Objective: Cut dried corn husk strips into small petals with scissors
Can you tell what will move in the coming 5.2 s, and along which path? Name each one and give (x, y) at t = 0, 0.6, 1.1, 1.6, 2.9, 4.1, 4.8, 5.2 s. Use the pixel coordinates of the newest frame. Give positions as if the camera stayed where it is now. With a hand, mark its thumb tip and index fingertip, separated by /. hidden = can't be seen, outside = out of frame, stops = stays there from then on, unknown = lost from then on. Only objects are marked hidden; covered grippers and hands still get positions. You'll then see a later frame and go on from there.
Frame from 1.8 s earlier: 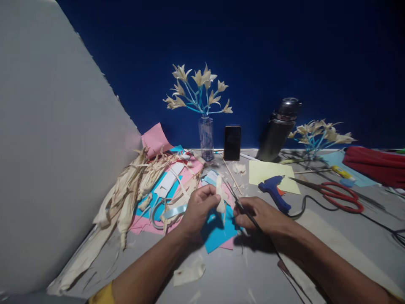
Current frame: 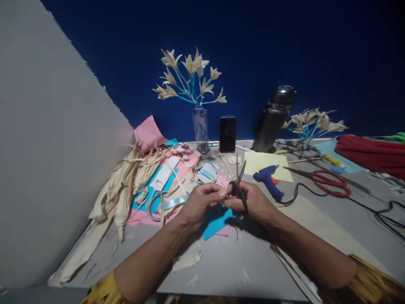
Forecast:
black-handled scissors: (238, 183) (225, 200) (225, 201) (243, 180) (224, 201) (228, 193) (225, 199) (223, 198)
small dried corn husk strip: (225, 193) (218, 190) (216, 191) (224, 198) (208, 183) (215, 182) (213, 183) (211, 183)
left hand: (228, 194)/(223, 196) (220, 187)/(213, 190) (217, 187)/(212, 189) (224, 197)/(221, 200) (213, 183)/(207, 184) (221, 186)/(217, 190) (218, 187)/(214, 192) (216, 189)/(213, 191)
right hand: (225, 205)/(228, 196) (219, 209)/(224, 222) (218, 212)/(229, 228) (227, 199)/(230, 193) (218, 219)/(229, 227) (219, 205)/(226, 211) (218, 214)/(229, 225) (218, 218)/(231, 227)

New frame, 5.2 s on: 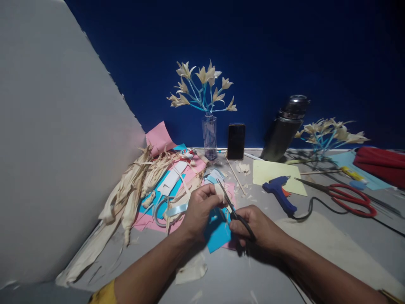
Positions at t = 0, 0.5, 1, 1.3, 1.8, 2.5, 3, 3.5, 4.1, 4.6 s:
black-handled scissors: (232, 208) (232, 209) (233, 208) (249, 193) (257, 191) (240, 204) (236, 214) stops
small dried corn husk strip: (220, 192) (219, 192) (219, 191) (225, 193) (235, 204) (221, 191) (217, 193) stops
left hand: (224, 198)/(221, 199) (222, 200)/(219, 200) (224, 199)/(218, 200) (227, 201)/(220, 200) (233, 206)/(228, 206) (217, 190)/(212, 192) (216, 190)/(211, 193) stops
right hand: (226, 229)/(239, 241) (227, 229)/(242, 243) (227, 230)/(243, 245) (234, 210)/(241, 214) (240, 202)/(244, 211) (239, 212)/(237, 230) (230, 227)/(240, 250) (230, 235)/(238, 250) (237, 236)/(252, 248) (234, 236)/(253, 249)

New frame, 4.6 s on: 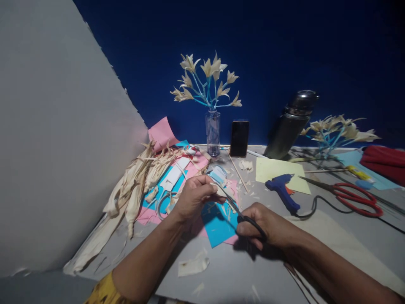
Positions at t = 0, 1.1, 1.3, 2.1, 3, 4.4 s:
black-handled scissors: (237, 211) (273, 183) (262, 185) (263, 186) (262, 189) (266, 182)
small dried corn husk strip: (219, 189) (242, 205) (240, 198) (242, 204) (248, 214) (243, 205)
left hand: (219, 188)/(214, 190) (241, 207)/(236, 207) (239, 199)/(234, 203) (245, 206)/(240, 203) (251, 219)/(243, 218) (245, 209)/(239, 212)
right hand: (237, 232)/(256, 245) (259, 209)/(256, 205) (246, 202)/(247, 198) (243, 204)/(247, 196) (251, 214)/(249, 206) (256, 201)/(251, 198)

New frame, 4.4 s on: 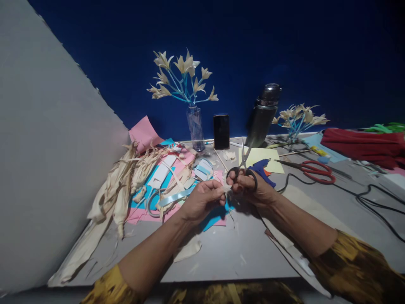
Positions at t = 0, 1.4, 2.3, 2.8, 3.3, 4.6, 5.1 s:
black-handled scissors: (242, 165) (238, 172) (245, 164) (238, 168) (240, 168) (224, 190) (224, 191)
small dried corn husk strip: (225, 188) (226, 195) (224, 186) (218, 183) (225, 183) (211, 181) (211, 182)
left hand: (227, 190)/(223, 195) (229, 197)/(224, 198) (223, 189)/(218, 192) (215, 182)/(212, 184) (222, 185)/(217, 189) (209, 180)/(206, 183) (208, 181)/(205, 185)
right hand: (235, 182)/(232, 181) (228, 191)/(228, 185) (233, 182)/(232, 179) (235, 174)/(227, 180) (228, 185)/(231, 180) (228, 196)/(231, 217) (223, 198)/(237, 220)

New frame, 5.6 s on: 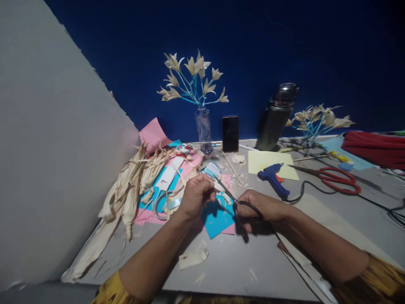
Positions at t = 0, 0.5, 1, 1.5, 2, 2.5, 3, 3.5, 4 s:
black-handled scissors: (234, 199) (233, 200) (247, 177) (249, 174) (248, 178) (255, 171) (239, 183) (233, 199) (235, 201)
small dried corn husk strip: (218, 186) (216, 186) (224, 185) (234, 190) (235, 191) (235, 193) (223, 184) (216, 185) (216, 186)
left hand: (215, 184)/(212, 189) (215, 184)/(210, 188) (221, 184)/(217, 187) (230, 191)/(227, 190) (238, 194)/(231, 197) (230, 196)/(225, 199) (223, 190)/(216, 187) (214, 190)/(210, 186) (214, 192)/(211, 185)
right hand: (232, 214)/(247, 230) (237, 219)/(252, 230) (231, 196)/(234, 188) (235, 191)/(238, 186) (233, 194)/(237, 191) (240, 187)/(240, 182) (233, 198)/(235, 204) (236, 207)/(238, 228) (238, 213)/(243, 231)

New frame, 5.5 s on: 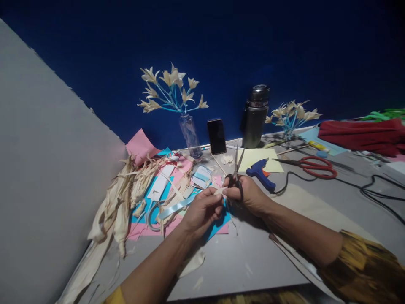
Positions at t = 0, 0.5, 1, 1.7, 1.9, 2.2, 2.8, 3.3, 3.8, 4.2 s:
black-handled scissors: (235, 175) (223, 191) (220, 201) (220, 201) (221, 202) (223, 191) (233, 176) (239, 170) stops
small dried corn husk strip: (221, 192) (213, 191) (207, 192) (208, 192) (207, 192) (207, 189) (221, 191) (222, 190) (224, 191) (224, 193)
left hand: (222, 196)/(216, 197) (210, 190)/(204, 193) (206, 191)/(202, 193) (205, 192)/(203, 194) (205, 192)/(203, 194) (205, 188)/(201, 191) (223, 194)/(218, 196) stops
right hand: (221, 191)/(225, 186) (218, 202)/(225, 212) (218, 211)/(235, 228) (218, 213)/(236, 227) (217, 214)/(237, 227) (217, 207)/(229, 212) (220, 195)/(224, 186) (227, 188)/(229, 183) (229, 187)/(230, 181) (227, 190)/(228, 185)

